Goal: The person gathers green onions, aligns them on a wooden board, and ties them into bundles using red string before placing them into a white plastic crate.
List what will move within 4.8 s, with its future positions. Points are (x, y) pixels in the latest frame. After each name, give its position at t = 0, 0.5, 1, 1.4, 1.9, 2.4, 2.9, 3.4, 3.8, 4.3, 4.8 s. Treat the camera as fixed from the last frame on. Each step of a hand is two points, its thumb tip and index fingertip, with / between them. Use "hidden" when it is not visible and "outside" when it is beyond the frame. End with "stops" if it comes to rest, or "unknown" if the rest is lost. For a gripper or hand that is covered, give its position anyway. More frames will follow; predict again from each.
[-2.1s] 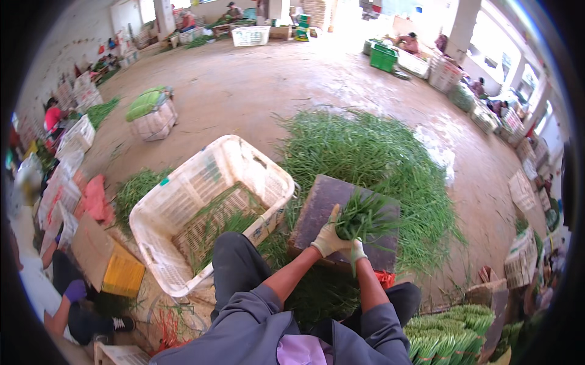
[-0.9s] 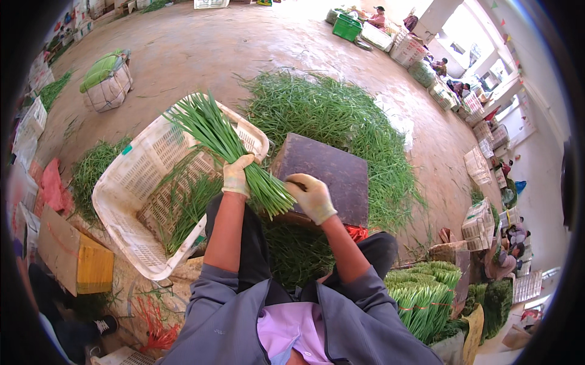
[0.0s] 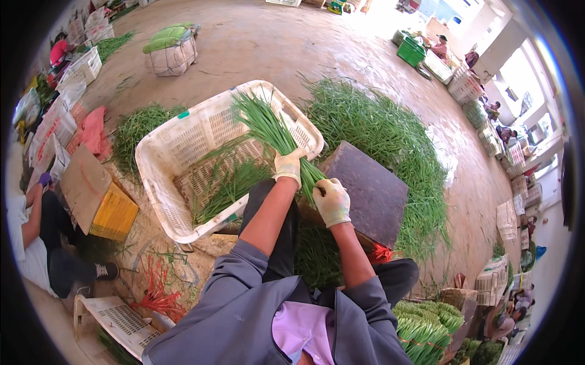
bunch of green onions: (282, 146) (282, 149) (279, 151) (284, 150) (281, 150) (277, 147) (283, 146) (338, 165) (342, 196) (335, 198) (335, 199)
left hand: (303, 149)/(294, 140) (297, 146)/(286, 140) (292, 144)/(292, 144) (298, 146)/(301, 147) (291, 146)/(293, 146) (287, 143)/(286, 142) (298, 151)/(298, 149) (343, 187)/(346, 181) (345, 220)/(341, 219) (336, 218)/(333, 216) (338, 219)/(335, 216)
right hand: (317, 188)/(320, 186) (328, 216)/(328, 214) (343, 217)/(344, 214) (333, 194)/(335, 190) (311, 212)/(315, 209) (307, 199)/(305, 200) (332, 219)/(346, 207) (325, 223)/(338, 210) (317, 240)/(342, 228) (359, 263)/(360, 264) (351, 269)/(351, 273)

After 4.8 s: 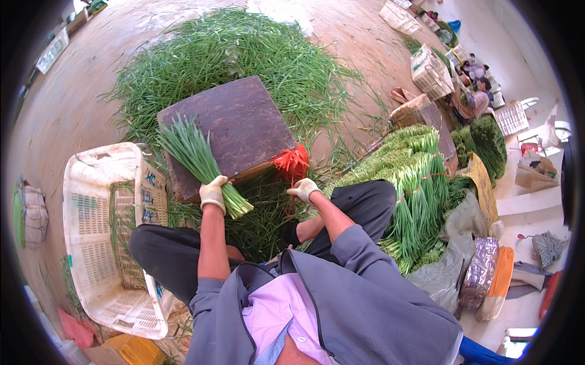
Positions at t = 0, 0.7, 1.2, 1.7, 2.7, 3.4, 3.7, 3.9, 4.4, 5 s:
bunch of green onions: (203, 166) (176, 165) (155, 177) (213, 128) (204, 132) stops
red string: (292, 185) (247, 189) (222, 154) (230, 143) stops
left hand: (224, 177)/(220, 176) (197, 168)/(195, 167) (181, 181)/(176, 178) (228, 146)/(215, 143) (133, 241)/(135, 254) (142, 276)/(142, 278) (156, 286)/(156, 289) (151, 288)/(151, 291) (145, 266)/(138, 266) (167, 264)/(151, 264)
right hand: (287, 192)/(292, 193) (266, 162)/(266, 168) (220, 153)/(220, 157) (239, 145)/(240, 128) (114, 328)/(104, 316) (124, 198)/(127, 192) stops

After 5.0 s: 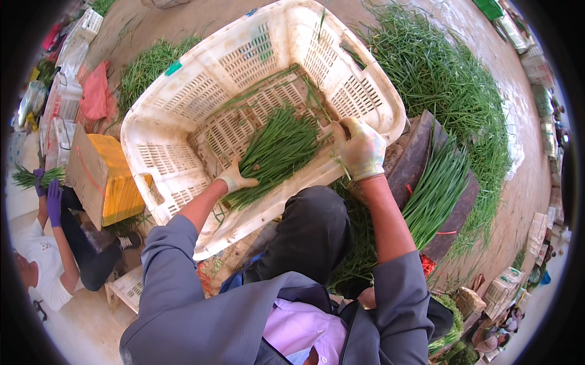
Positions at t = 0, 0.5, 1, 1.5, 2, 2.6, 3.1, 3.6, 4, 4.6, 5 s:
bunch of green onions: (272, 157) (270, 156) (267, 154) (271, 151) (256, 138) (220, 134) (229, 127) (232, 121) (234, 119) (251, 107) (359, 96)
left hand: (256, 182)/(238, 157) (247, 189)/(239, 167) (250, 179)/(230, 153) (253, 197)/(235, 161) (240, 172)/(218, 148) (243, 161)/(231, 159) (244, 167)/(221, 158) (229, 135)/(242, 140) (249, 149)/(245, 141) (246, 170)/(222, 155) (251, 157)/(221, 146)
right hand: (336, 125)/(344, 126) (335, 126)/(343, 127) (334, 124)/(341, 125) (336, 124)/(343, 125) (340, 124)/(347, 125) (233, 172)/(255, 158) (255, 175)/(267, 174) (245, 156)/(256, 147) (255, 151)/(262, 142) (285, 132)/(286, 133) (400, 165)/(384, 147)

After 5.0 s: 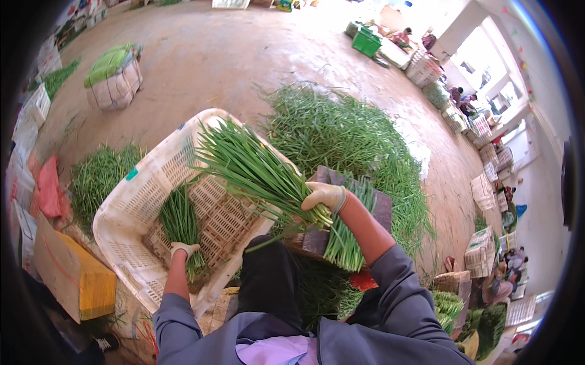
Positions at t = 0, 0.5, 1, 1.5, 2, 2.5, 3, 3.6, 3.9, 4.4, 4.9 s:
bunch of green onions: (261, 173) (302, 212) (298, 248) (277, 237) (262, 214) (364, 214) (416, 230) (372, 211) (391, 204) (429, 229) (334, 236)
small bunch of green onions: (183, 228) (230, 310) stops
left hand: (198, 247)/(171, 242) (284, 259)/(273, 222) (302, 222)/(304, 219) (271, 211)/(277, 204) (274, 191)/(269, 170) (341, 242)/(328, 219) (273, 268)/(269, 270) (345, 244)/(327, 196) (332, 250)/(330, 221) (294, 262)/(278, 234) (346, 241)/(343, 220)
right hand: (303, 207)/(291, 201) (331, 263)/(315, 241) (316, 299)/(302, 270) (327, 243)/(317, 235) (314, 280)/(314, 269) (361, 233)/(356, 216) (445, 185)/(428, 193) (370, 190)/(361, 186) (429, 203)/(414, 208) (447, 192)/(432, 202) (325, 280)/(347, 198)

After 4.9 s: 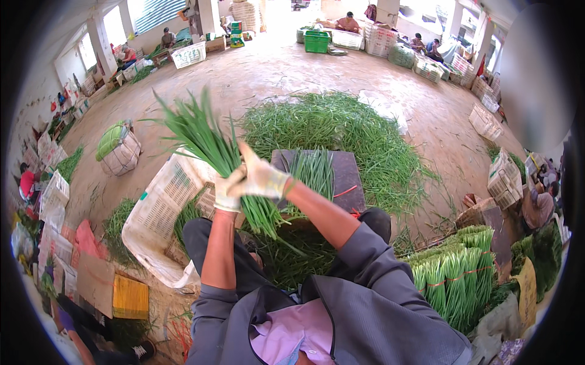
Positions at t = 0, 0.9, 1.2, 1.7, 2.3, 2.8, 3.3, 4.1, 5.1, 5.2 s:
bunch of green onions: (229, 166) (183, 188) (187, 190) (187, 192) (190, 190) (193, 190) (199, 185) stops
left hand: (240, 168)/(237, 157) (169, 176)/(169, 173) (170, 177)/(168, 172) (166, 180)/(167, 173) (177, 176)/(181, 169) (186, 173)/(190, 167) (197, 170)/(198, 163) (203, 170)/(205, 169) (194, 171)/(198, 173) (194, 171)/(199, 173)
right hand: (226, 194)/(234, 144) (261, 209)/(261, 201) (239, 190)/(243, 184) (276, 230)/(275, 218) (269, 218)/(265, 210) (276, 242)/(270, 236) (233, 214)/(229, 208) (231, 210)/(229, 206) (241, 206)/(240, 200) (241, 205)/(239, 200)

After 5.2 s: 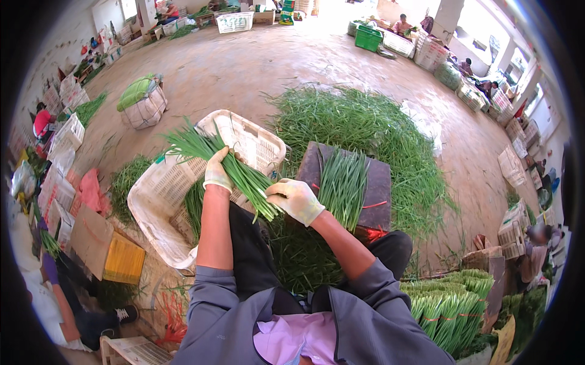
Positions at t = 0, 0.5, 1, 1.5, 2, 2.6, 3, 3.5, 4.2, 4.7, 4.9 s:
bunch of green onions: (229, 168) (233, 166) (245, 167) (229, 169) (229, 162) (218, 168) (219, 170) (223, 164) (217, 172) (223, 168) (224, 167)
left hand: (225, 146)/(230, 149) (234, 148)/(236, 150) (228, 148)/(234, 146) (212, 149)/(219, 149) (223, 142)/(226, 143) (201, 146)/(208, 140) (202, 149)/(209, 141) (203, 145)/(210, 135) (192, 151)/(197, 145) (195, 149)/(201, 140) (199, 149)/(205, 142)
right hand: (272, 198)/(272, 191) (308, 165)/(305, 161) (283, 169)/(270, 166) (306, 239)/(303, 233) (262, 180)/(266, 173) (296, 195)/(299, 190) (286, 193)/(286, 188) (292, 172)/(302, 152) (286, 204)/(287, 199) (281, 194)/(284, 188) (279, 193)/(277, 187)

